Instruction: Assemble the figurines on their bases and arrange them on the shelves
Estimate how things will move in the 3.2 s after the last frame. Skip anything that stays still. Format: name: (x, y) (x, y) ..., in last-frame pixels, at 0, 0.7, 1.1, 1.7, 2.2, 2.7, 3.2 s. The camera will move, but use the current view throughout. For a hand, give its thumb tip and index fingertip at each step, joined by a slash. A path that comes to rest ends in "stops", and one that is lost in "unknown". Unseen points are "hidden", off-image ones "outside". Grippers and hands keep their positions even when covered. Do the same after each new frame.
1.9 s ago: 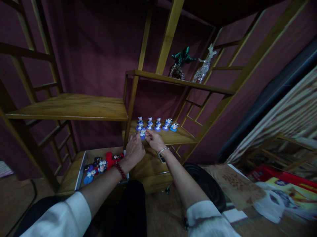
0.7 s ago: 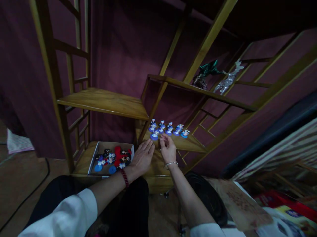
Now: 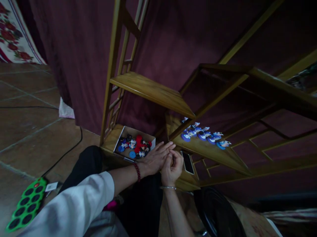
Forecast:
left hand: (169, 161)/(176, 153) (130, 155)/(133, 149) (124, 152)/(125, 145) (123, 151)/(127, 148) (124, 153)/(129, 152) (125, 147)/(126, 139) (125, 144)/(125, 141)
right hand: (170, 155)/(170, 151) (135, 153)/(133, 150) (130, 153)/(129, 150) (129, 150)/(129, 145) (130, 151)/(129, 146) (128, 152)/(127, 148) (129, 152)/(128, 149)

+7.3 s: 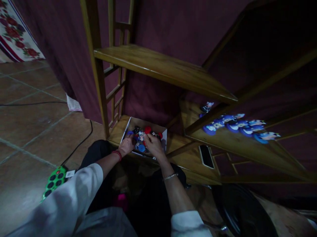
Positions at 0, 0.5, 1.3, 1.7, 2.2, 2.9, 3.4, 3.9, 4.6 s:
right hand: (143, 136)/(144, 142) (144, 144)/(145, 148) (138, 142)/(138, 144) (137, 143)/(135, 141) (138, 140)/(135, 140) (144, 140)/(143, 140) (142, 141)/(141, 139) (142, 142)/(142, 142) (150, 138)/(151, 137)

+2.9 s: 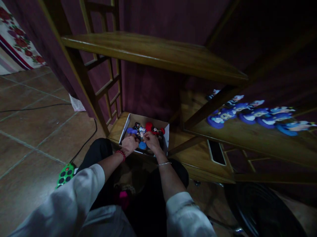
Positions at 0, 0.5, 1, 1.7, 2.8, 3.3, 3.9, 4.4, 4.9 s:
right hand: (144, 137)/(144, 136) (142, 138)/(141, 136) (142, 138)/(141, 139) (150, 134)/(151, 133) (148, 132)/(147, 131) (151, 132)/(151, 131) (150, 132)/(151, 130) (147, 132)/(147, 130) (144, 133)/(144, 129)

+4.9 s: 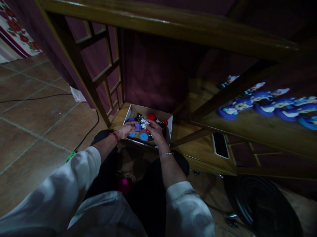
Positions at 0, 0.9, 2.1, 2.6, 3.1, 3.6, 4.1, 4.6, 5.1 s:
white figurine with purple hair: (144, 123) (144, 123) (145, 127) (146, 127) (142, 130) (141, 136) (138, 137) (132, 140) (130, 141)
round purple base: (138, 127) (138, 128) (138, 126) hidden hidden hidden (123, 146) (123, 145) (121, 143)
left hand: (137, 129)/(140, 123) (139, 128)/(140, 125) (145, 126)/(144, 125) (144, 126)/(144, 124) (140, 129)/(139, 130) (133, 137)/(134, 134) (124, 139)/(128, 133) (120, 135)/(128, 132) (117, 131)/(126, 130)
right hand: (146, 124)/(146, 120) (143, 124)/(144, 122) (146, 128)/(146, 125) (145, 129)/(147, 123) (141, 132)/(144, 128) (139, 138)/(144, 134) (135, 141)/(141, 132) (127, 144)/(133, 137) (127, 145)/(130, 135)

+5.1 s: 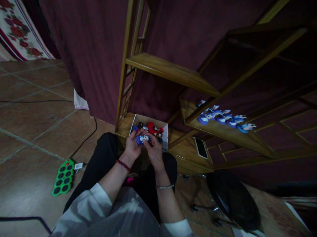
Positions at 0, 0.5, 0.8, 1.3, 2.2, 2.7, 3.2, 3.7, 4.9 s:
white figurine with purple hair: (145, 138) (149, 138) (150, 137) (150, 137) (156, 137) (161, 134) (170, 131) (173, 127) (170, 125)
round purple base: (139, 140) (142, 139) (142, 138) (142, 138) (150, 134) (156, 133) (163, 131) (165, 127) (162, 125)
left hand: (135, 131)/(143, 130) (137, 128)/(147, 127) (138, 128)/(146, 127) (137, 127)/(146, 125) (148, 132)/(150, 129) (158, 133)/(158, 129) (162, 129)/(162, 129) (164, 125)/(164, 125) (162, 120)/(162, 125)
right hand: (144, 140)/(145, 134) (146, 139)/(148, 134) (146, 138)/(148, 133) (145, 138)/(148, 133) (150, 139)/(157, 131) (156, 138)/(164, 127) (170, 134)/(173, 127) (172, 130)/(173, 124) (170, 128)/(168, 121)

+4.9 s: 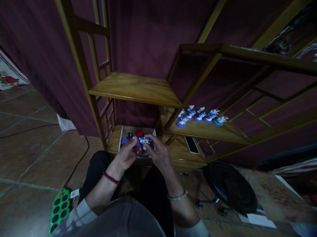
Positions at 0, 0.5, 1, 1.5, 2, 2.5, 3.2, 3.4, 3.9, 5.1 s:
white figurine with purple hair: (146, 141) (146, 140) (149, 138) (150, 136) (150, 135) (149, 136) (153, 137) (155, 138) (157, 140) (172, 144)
round purple base: (139, 142) (139, 142) (142, 141) (144, 140) (145, 140) (148, 142) (152, 144) (153, 144) (156, 146) (171, 148)
left hand: (138, 137)/(139, 141) (137, 137)/(139, 141) (140, 138)/(141, 139) (143, 140)/(142, 136) (145, 141)/(145, 136) (149, 140)/(149, 136) (154, 141)/(154, 137) (157, 144)/(157, 138) (160, 147)/(158, 139) (174, 150)/(171, 140)
right hand: (146, 144)/(144, 137) (145, 143)/(143, 136) (147, 140)/(146, 134) (148, 139)/(147, 133) (150, 140)/(150, 129) (151, 140)/(150, 132) (154, 141)/(152, 137) (154, 142)/(153, 139) (156, 143)/(154, 140) (170, 152)/(170, 141)

